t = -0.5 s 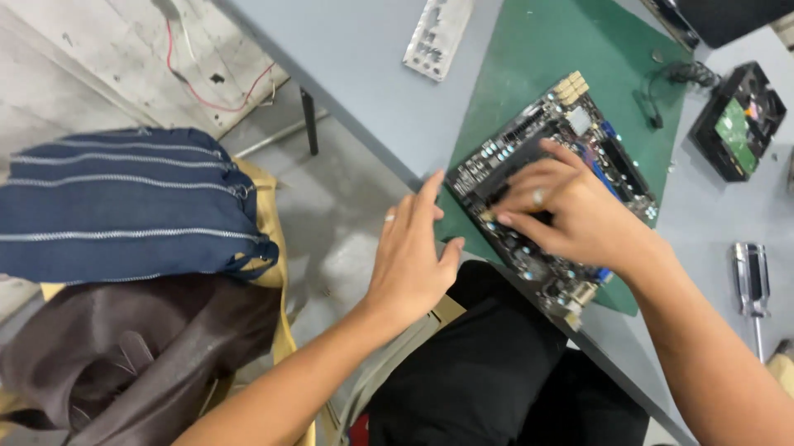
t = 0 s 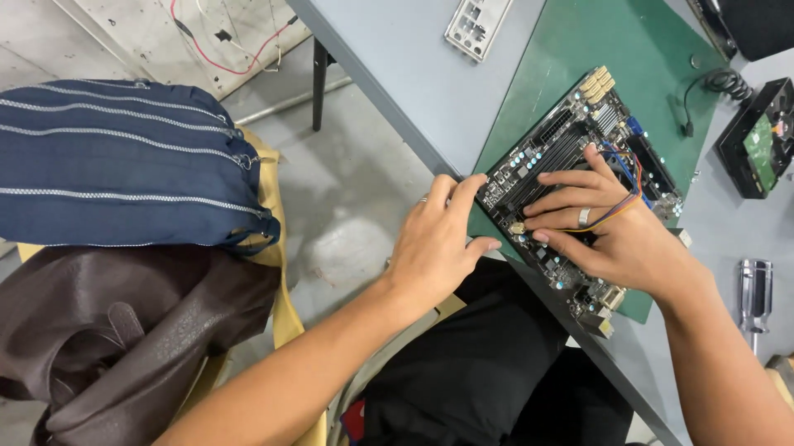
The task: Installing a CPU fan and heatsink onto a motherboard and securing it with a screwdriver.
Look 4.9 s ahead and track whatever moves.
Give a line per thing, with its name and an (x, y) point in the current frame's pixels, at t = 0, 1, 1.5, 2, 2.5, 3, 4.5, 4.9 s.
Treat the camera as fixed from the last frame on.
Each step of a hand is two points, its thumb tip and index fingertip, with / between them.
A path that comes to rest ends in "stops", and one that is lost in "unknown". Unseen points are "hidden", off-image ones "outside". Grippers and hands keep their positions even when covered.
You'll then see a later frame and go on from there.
black motherboard with CPU fan: (579, 201) (584, 191) (581, 201) (552, 204) (555, 200) (617, 218) (644, 228) (644, 228)
left hand: (495, 243)/(481, 180) (494, 270)/(489, 247) (465, 209)/(469, 195) (508, 93)/(489, 86) (535, 171)/(475, 125) (601, 39)/(556, 17) outside/(785, 216) (679, 249)/(662, 236)
right hand: (540, 236)/(528, 232) (561, 274)/(549, 265) (654, 318)/(688, 265) (614, 420)/(653, 407) (623, 320)/(687, 284) (602, 331)/(652, 296) (675, 351)/(683, 326) (653, 342)/(659, 318)

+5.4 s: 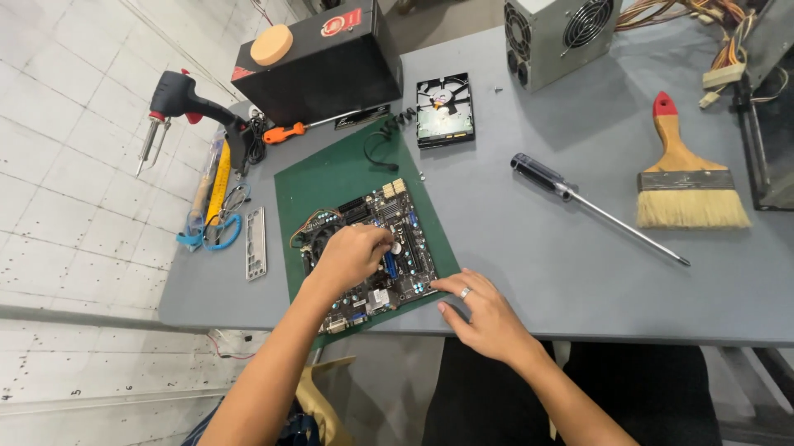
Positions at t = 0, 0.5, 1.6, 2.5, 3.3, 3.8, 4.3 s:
left hand: (388, 247)/(388, 245) (384, 257)/(394, 238) (396, 263)/(395, 256) (389, 275)/(398, 253) (384, 274)/(386, 246) (388, 271)/(394, 255) (389, 267)/(392, 257)
right hand: (441, 305)/(432, 286) (440, 305)/(431, 285) (440, 307)/(431, 291) (434, 312)/(428, 283) (416, 262)/(399, 245) (409, 269)/(396, 252) (407, 273)/(394, 255)

